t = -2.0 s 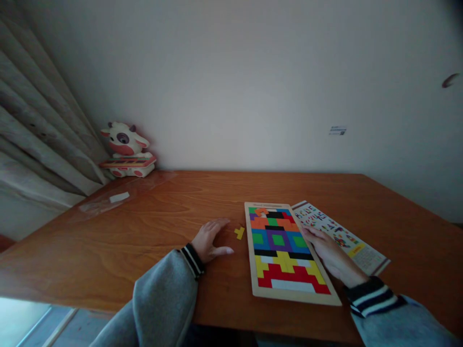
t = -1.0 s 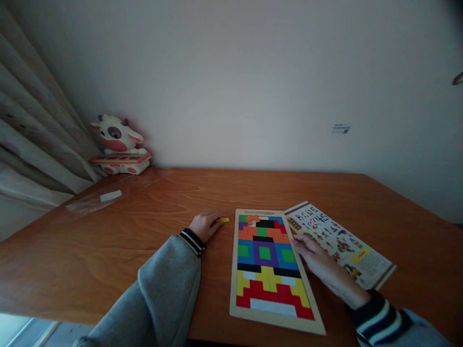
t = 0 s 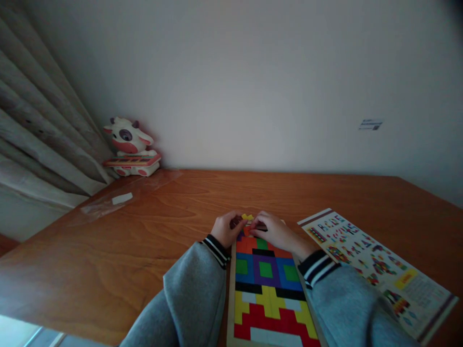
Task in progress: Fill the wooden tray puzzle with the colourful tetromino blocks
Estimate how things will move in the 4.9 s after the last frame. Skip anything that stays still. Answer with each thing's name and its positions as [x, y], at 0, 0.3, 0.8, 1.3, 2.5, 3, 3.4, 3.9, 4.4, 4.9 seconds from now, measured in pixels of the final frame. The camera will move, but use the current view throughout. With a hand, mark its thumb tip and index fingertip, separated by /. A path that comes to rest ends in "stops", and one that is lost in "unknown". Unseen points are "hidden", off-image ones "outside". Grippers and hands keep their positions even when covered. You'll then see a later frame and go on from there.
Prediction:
orange block: [260, 224] [250, 225] [254, 222] [247, 217] [248, 218] stops
black straight block: hidden hidden hidden [264, 234] [264, 236] [281, 212] [294, 217] [280, 224] hidden hidden
black straight block: hidden hidden hidden [268, 232] [269, 229] [293, 211] [297, 220] [283, 226] [290, 219] [286, 228]
blue L-shaped block: [288, 235] [288, 235] [288, 235] [288, 235] [288, 235] [288, 235] [288, 235] [280, 223] [289, 215] [285, 224]
left hand: [247, 221]/[245, 219] [246, 218]/[243, 209] [254, 225]/[252, 216] [249, 218]/[245, 213] [250, 220]/[247, 216] stops
right hand: [250, 231]/[252, 228] [251, 227]/[252, 225] [257, 227]/[258, 221] [260, 234]/[263, 231] [259, 239]/[261, 235] [281, 210]/[277, 209] [288, 207]/[289, 215] [272, 224]/[277, 224] [280, 216]/[280, 221] [274, 229]/[280, 233]

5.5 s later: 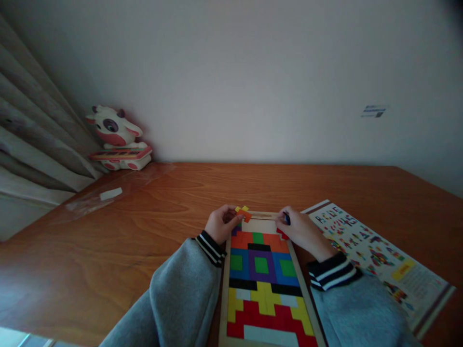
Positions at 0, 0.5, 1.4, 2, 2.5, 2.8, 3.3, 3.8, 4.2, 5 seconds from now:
yellow T-shaped block: [242, 209] [243, 208] [266, 217] [280, 223] [280, 231] stops
black straight block: [287, 219] [297, 217] [298, 222] stops
blue L-shaped block: [286, 216] [296, 214] stops
red Z-shaped block: [282, 233] [287, 220] hidden hidden hidden hidden hidden hidden hidden [297, 229]
left hand: [246, 217]/[241, 212] [246, 217]/[241, 212] [249, 223]/[247, 223] [246, 217]/[245, 219] [247, 219]/[246, 221] [248, 221]/[247, 218] [248, 220]/[246, 216] [246, 217]/[243, 211] [244, 216]/[245, 212] [240, 222]/[243, 222]
right hand: [278, 220]/[279, 220] [283, 217]/[286, 219] [258, 223]/[252, 220] [280, 219]/[278, 216] [280, 223]/[278, 223] [283, 214]/[279, 214] [281, 217]/[277, 218] [280, 212]/[275, 212] [286, 208]/[282, 208] [297, 205]/[294, 204]

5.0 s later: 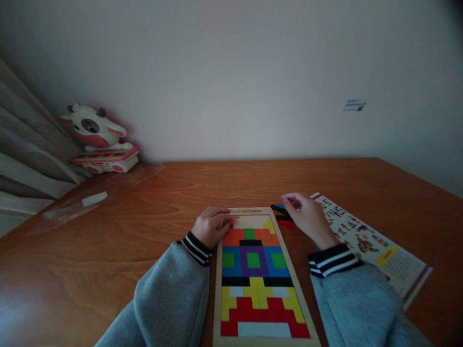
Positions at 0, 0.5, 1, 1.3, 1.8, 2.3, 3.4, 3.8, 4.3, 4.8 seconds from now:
red Z-shaped block: [287, 224] [287, 224] [287, 224] [287, 224] [287, 224] [283, 220] [284, 214] [266, 217] [261, 220] [262, 222]
left hand: [230, 221]/[233, 219] [243, 239]/[245, 224] [239, 229]/[240, 228] [236, 225]/[238, 221] [232, 226]/[236, 219] stops
right hand: [286, 200]/[283, 199] [284, 201]/[281, 200] [285, 201]/[282, 201] [282, 209]/[284, 206] [286, 206]/[284, 208] [285, 222]/[284, 219] [285, 218]/[285, 214] [270, 210]/[264, 209] [264, 215]/[258, 215] [261, 212]/[264, 214]

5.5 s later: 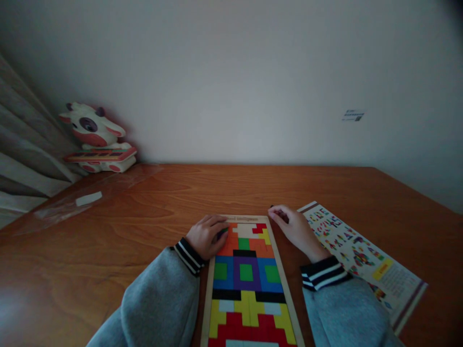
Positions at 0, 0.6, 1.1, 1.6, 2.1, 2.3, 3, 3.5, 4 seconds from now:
black straight block: [273, 207] [278, 210] [273, 211] [255, 222] [246, 236] stops
black straight block: [283, 222] [283, 222] [283, 222] hidden hidden hidden [281, 222] [278, 222] [244, 229]
right hand: [272, 212]/[269, 213] [279, 214]/[280, 209] [280, 215]/[273, 212] [266, 221]/[261, 220] [253, 232]/[250, 228] [263, 221]/[259, 220] [287, 224]/[286, 227] [283, 225]/[283, 225] [249, 226]/[244, 228]

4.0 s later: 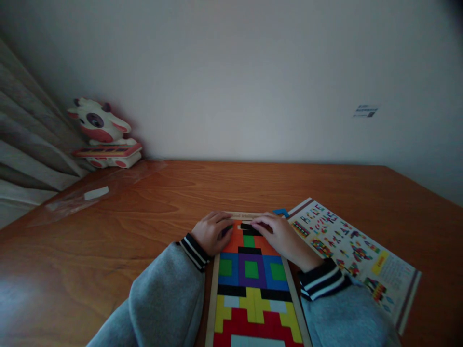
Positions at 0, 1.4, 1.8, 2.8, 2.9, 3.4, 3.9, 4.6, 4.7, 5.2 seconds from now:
blue L-shaped block: [281, 212] [281, 212] [281, 213] [282, 213] [282, 213] [282, 214] [283, 202] [250, 222] stops
left hand: [231, 230]/[236, 224] [239, 241]/[248, 237] [239, 242]/[248, 235] [238, 240]/[245, 236] [238, 240]/[245, 237] [232, 223]/[237, 223] [217, 205]/[221, 208] [221, 208]/[224, 212] [221, 207]/[224, 211] [210, 206]/[215, 209]
right hand: [254, 223]/[249, 225] [257, 227]/[254, 222] [256, 225]/[256, 226] [283, 214]/[283, 212] [284, 214]/[282, 212] [282, 215]/[282, 212] [282, 206]/[285, 203] [252, 218]/[253, 220] [254, 216]/[254, 219] [275, 212]/[264, 211]

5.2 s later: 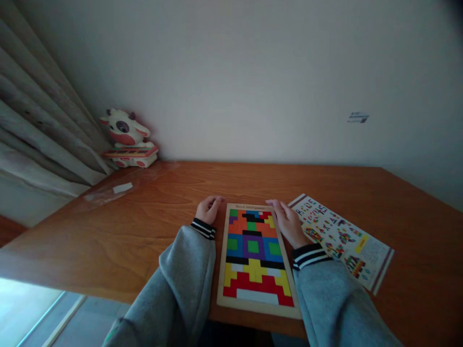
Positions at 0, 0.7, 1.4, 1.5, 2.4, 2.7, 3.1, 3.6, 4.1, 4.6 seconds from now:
orange block: [241, 214] [241, 214] [241, 214] [241, 214] [241, 214] [241, 214] [241, 214] [241, 214] [243, 219] [251, 204]
blue L-shaped block: [253, 213] [253, 213] [253, 213] [253, 213] [253, 213] [253, 213] [252, 208] [247, 209] [239, 200] [242, 205]
left hand: [220, 197]/[224, 201] [211, 230]/[213, 219] [211, 224]/[210, 214] [210, 225]/[210, 215] [224, 196]/[225, 194] [235, 205]/[237, 203] [242, 208]/[244, 205] [246, 210]/[247, 209] [241, 201]/[239, 203] [245, 207]/[243, 208]
right hand: [274, 203]/[265, 203] [290, 237]/[280, 227] [289, 236]/[280, 226] [289, 237]/[280, 226] [287, 224]/[287, 213] [252, 217]/[253, 209] [256, 211]/[253, 212] [254, 213]/[251, 205] [244, 221]/[238, 214] [255, 207]/[252, 203]

